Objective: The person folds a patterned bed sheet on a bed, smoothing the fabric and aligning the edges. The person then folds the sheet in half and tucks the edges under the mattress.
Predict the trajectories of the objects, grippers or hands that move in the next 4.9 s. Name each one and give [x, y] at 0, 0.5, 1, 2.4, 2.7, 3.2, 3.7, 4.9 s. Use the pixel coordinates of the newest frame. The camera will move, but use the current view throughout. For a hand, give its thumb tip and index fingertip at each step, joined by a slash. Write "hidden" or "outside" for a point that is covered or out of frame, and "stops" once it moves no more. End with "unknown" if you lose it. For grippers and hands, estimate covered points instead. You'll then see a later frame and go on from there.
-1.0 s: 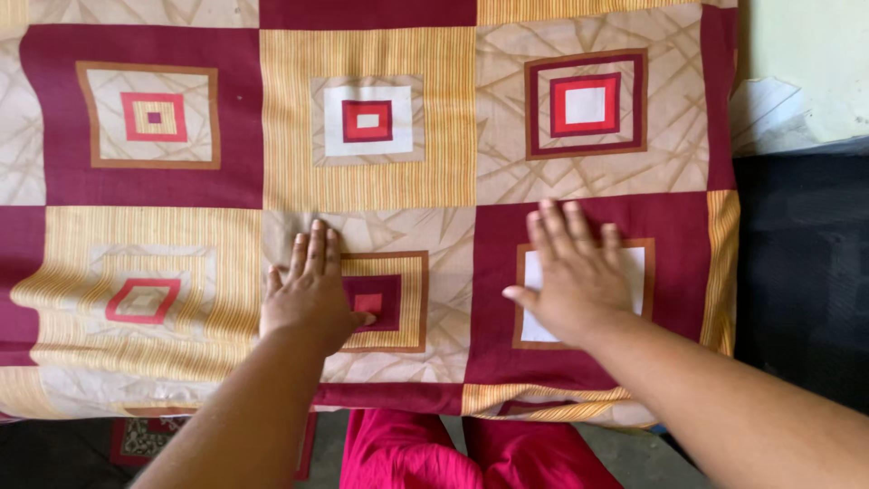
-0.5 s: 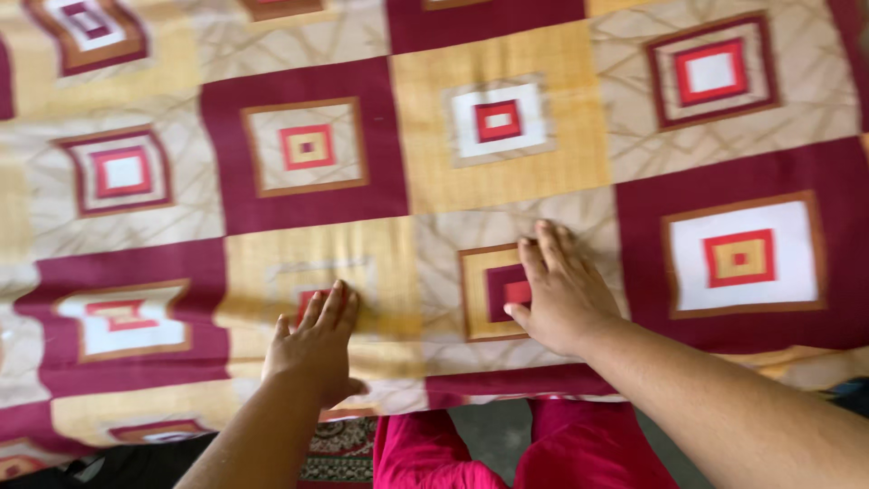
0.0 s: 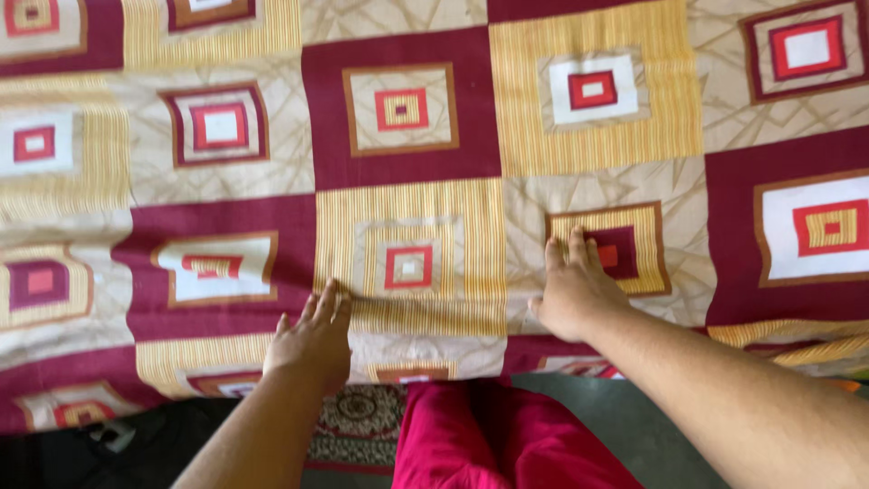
maroon and yellow patterned bed sheet: [421, 190] [399, 194] [317, 200] [304, 199] [283, 218] [234, 226] [206, 231] [95, 257]
left hand: [342, 345]/[347, 292] [318, 329]/[327, 298] [277, 334]/[299, 307] [225, 357]/[223, 340] [207, 341]/[214, 342] [201, 360]/[210, 353] [146, 370]/[162, 349] [33, 382]/[59, 374]
right hand: [531, 296]/[556, 230] [457, 328]/[453, 274] [376, 363]/[375, 326] [359, 380]/[364, 333] [344, 362]/[334, 328] [289, 399]/[286, 357] [271, 365]/[267, 373] [147, 374]/[144, 381]

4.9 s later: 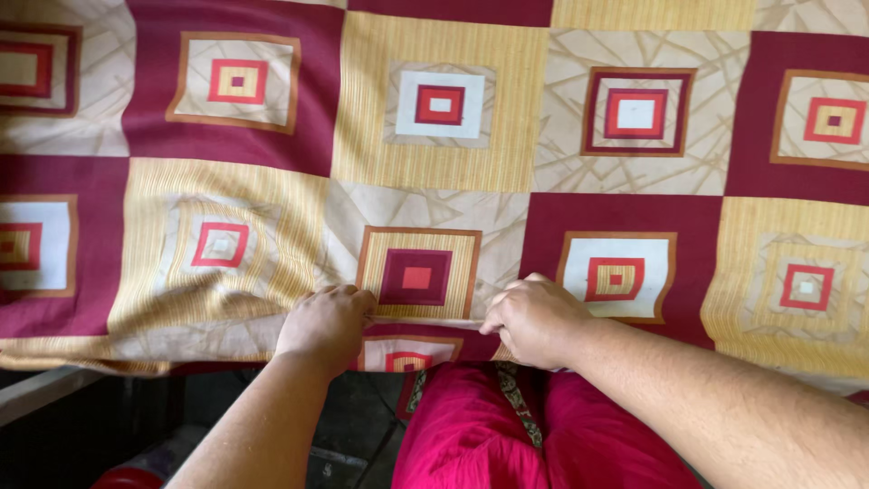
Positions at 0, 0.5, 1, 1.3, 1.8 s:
maroon and yellow patterned bed sheet: [448, 187] [421, 185] [397, 187] [372, 184] [311, 175]
left hand: [354, 315]/[368, 309] [359, 310]/[363, 300] [268, 306]/[277, 302] [247, 327]/[256, 322] [241, 330]/[245, 318]
right hand: [504, 329]/[491, 336] [445, 368]/[426, 324] [426, 363]/[395, 324] [397, 352]/[382, 330] [291, 330]/[294, 328]

